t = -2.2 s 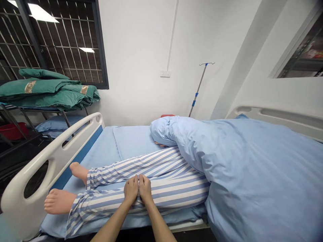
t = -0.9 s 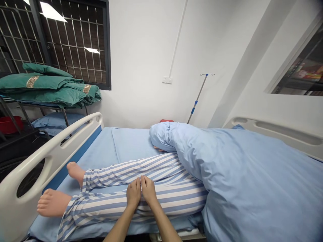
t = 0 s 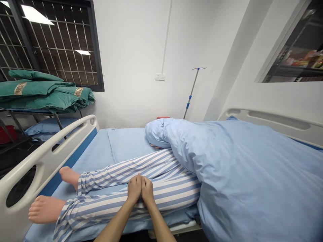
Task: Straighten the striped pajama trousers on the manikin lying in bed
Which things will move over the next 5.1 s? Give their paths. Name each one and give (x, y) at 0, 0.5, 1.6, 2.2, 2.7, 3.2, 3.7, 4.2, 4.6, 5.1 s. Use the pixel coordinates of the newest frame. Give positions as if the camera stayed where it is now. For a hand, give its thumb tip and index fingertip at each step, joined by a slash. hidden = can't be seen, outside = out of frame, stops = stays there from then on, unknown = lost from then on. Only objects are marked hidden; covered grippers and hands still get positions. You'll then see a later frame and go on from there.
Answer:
blue and white striped pajama trousers: (149, 182) (149, 181) (145, 183) (142, 181) (141, 180) (142, 178) (145, 174) (148, 176) stops
left hand: (140, 174)/(143, 182) (141, 178)/(143, 182) (144, 178)/(147, 184) (148, 176)/(151, 181) (147, 177)/(150, 180) (149, 176)/(151, 181) (152, 171)/(153, 179) (156, 172)/(158, 179) (155, 172)/(158, 177) (158, 173)/(160, 179)
right hand: (144, 176)/(141, 184) (24, 216)/(34, 218) (148, 176)/(147, 184) (151, 174)/(150, 182) (150, 173)/(148, 181) (153, 174)/(151, 180) (157, 172)/(153, 179) (160, 171)/(158, 180) (159, 170)/(156, 178) (162, 170)/(159, 178)

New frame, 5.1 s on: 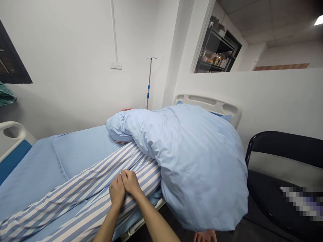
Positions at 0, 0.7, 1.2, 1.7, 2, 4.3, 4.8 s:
blue and white striped pajama trousers: (107, 185) (112, 182) (111, 183) (110, 183) (112, 183) (117, 179) (120, 178)
left hand: (120, 174)/(124, 179) (124, 164)/(126, 172) (125, 168)/(129, 173) unknown
right hand: (123, 170)/(122, 179) (129, 166)/(127, 175) (128, 167)/(128, 176) (126, 166)/(127, 174) (132, 164)/(132, 173) (141, 158)/(140, 165) (145, 157)/(144, 164)

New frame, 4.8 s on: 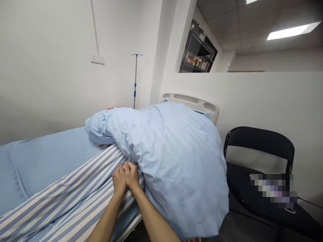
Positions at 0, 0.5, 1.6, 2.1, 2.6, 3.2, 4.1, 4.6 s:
blue and white striped pajama trousers: (96, 191) (67, 219) (65, 225) (51, 233) outside outside outside outside
right hand: (127, 162)/(126, 171) (122, 162)/(122, 170) (125, 164)/(128, 171) (124, 166)/(126, 171) outside outside outside outside

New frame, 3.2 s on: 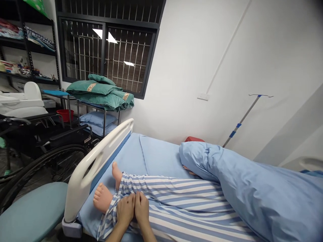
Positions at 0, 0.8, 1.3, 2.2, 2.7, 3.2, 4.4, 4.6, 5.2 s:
blue and white striped pajama trousers: (169, 208) (172, 209) (170, 206) (175, 211) (179, 215) (177, 213) (183, 214) stops
left hand: (132, 199)/(133, 197) (138, 191)/(139, 194) (138, 194)/(138, 192) (138, 196)/(139, 194) (143, 186)/(144, 196) (143, 193)/(144, 197) (148, 193)/(149, 197) (152, 188)/(153, 197) (150, 196)/(150, 196)
right hand: (137, 193)/(136, 202) (141, 191)/(136, 198) (140, 192)/(137, 200) (143, 192)/(140, 201) (147, 192)/(142, 200) (146, 193)/(143, 201) (154, 194)/(149, 202) stops

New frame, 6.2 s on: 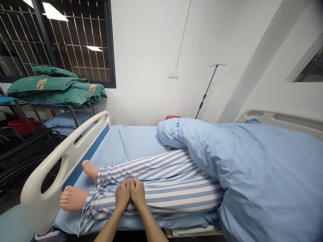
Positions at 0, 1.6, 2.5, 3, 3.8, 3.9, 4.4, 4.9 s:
left hand: (129, 181)/(131, 183) (134, 179)/(136, 184) (145, 172)/(146, 180) (144, 175)/(146, 182) (145, 177)/(147, 184) (145, 177)/(147, 184) (150, 171)/(151, 180) (151, 174)/(153, 181)
right hand: (133, 178)/(130, 186) (140, 173)/(138, 182) (147, 174)/(143, 180) (146, 176)/(144, 182) (150, 177)/(149, 185) (151, 176)/(150, 184) (154, 175)/(150, 183) (153, 176)/(151, 182)

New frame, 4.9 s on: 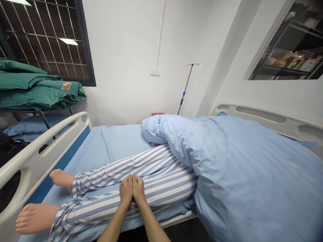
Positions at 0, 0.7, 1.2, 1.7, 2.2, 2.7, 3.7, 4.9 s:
right hand: (134, 176)/(132, 182) (137, 176)/(135, 183) (142, 174)/(139, 182) (142, 173)/(140, 180) (143, 171)/(141, 179) (147, 173)/(145, 181) (151, 170)/(150, 178) (158, 169)/(155, 177)

